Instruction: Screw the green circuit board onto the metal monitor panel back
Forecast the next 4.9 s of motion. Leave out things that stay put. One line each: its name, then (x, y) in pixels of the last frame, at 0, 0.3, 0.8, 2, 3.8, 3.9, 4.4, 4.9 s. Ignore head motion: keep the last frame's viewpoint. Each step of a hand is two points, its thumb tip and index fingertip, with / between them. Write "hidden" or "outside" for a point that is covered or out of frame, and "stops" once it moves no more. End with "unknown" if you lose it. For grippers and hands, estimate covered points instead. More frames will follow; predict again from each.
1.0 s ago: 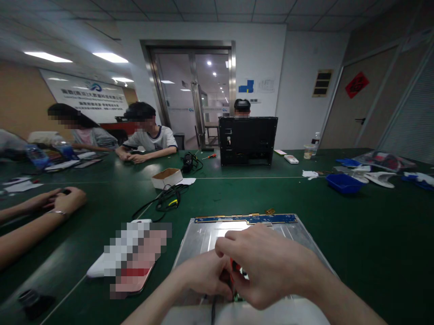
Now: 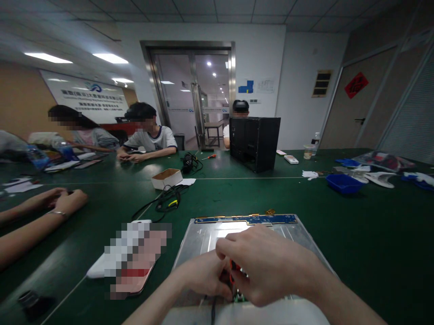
right hand: (236, 284)/(229, 270) (232, 272)/(228, 261) (234, 280)/(228, 266) (235, 285)/(229, 268) (232, 282)/(226, 265) (234, 287)/(225, 266) (234, 283)/(225, 266) (241, 287)/(230, 271)

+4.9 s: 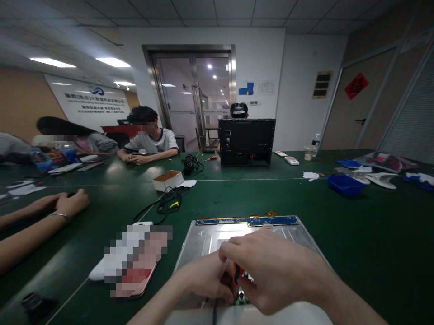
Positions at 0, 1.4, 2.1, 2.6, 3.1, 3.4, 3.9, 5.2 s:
left hand: (228, 306)/(232, 294) (224, 298)/(230, 290) (228, 306)/(233, 293) stops
right hand: (242, 288)/(232, 273) (233, 291)/(226, 272) (244, 282)/(230, 272) (242, 293)/(234, 273) (235, 285)/(235, 277) (244, 292)/(235, 279) (237, 291)/(237, 276) (236, 278)/(233, 268)

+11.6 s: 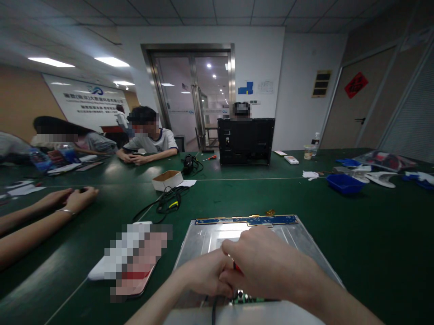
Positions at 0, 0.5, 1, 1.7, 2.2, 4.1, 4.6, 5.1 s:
red and black screwdriver: (236, 268) (233, 269) (228, 273) hidden hidden hidden hidden hidden
right hand: (229, 275)/(233, 264) (229, 273)/(227, 264) (233, 284)/(225, 273) (225, 268)/(229, 258) (226, 274)/(225, 270) (218, 284)/(223, 275) (225, 288)/(221, 277) (215, 274)/(226, 266)

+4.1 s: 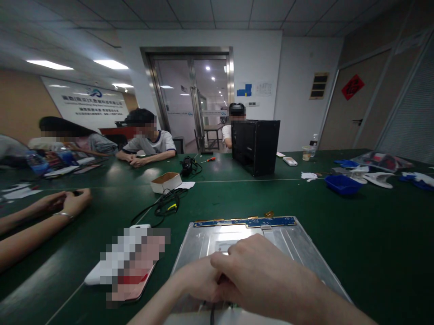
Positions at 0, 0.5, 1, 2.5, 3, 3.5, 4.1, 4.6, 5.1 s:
red and black screwdriver: hidden hidden hidden (233, 271) (235, 274) (233, 281) (235, 278) stops
right hand: (216, 288)/(221, 279) (223, 293)/(219, 281) (213, 278)/(224, 270) (224, 281)/(229, 274) (226, 300)/(227, 271) (238, 292)/(223, 279) (218, 279)/(228, 268) (232, 283)/(225, 270) (227, 290)/(223, 273)

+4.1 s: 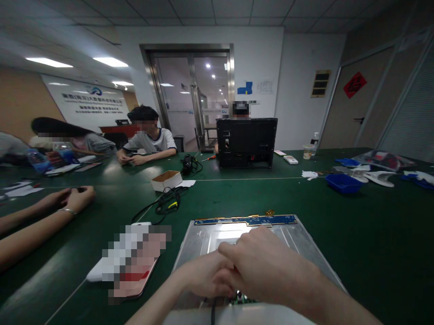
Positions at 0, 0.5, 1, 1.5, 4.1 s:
left hand: (226, 295)/(225, 296) (225, 297)/(228, 295) (228, 296)/(229, 291) (226, 296)/(232, 289) (222, 298)/(227, 294)
right hand: (219, 277)/(229, 266) (232, 281)/(226, 268) (227, 287)/(224, 270) (227, 275)/(221, 264) (233, 285)/(226, 267)

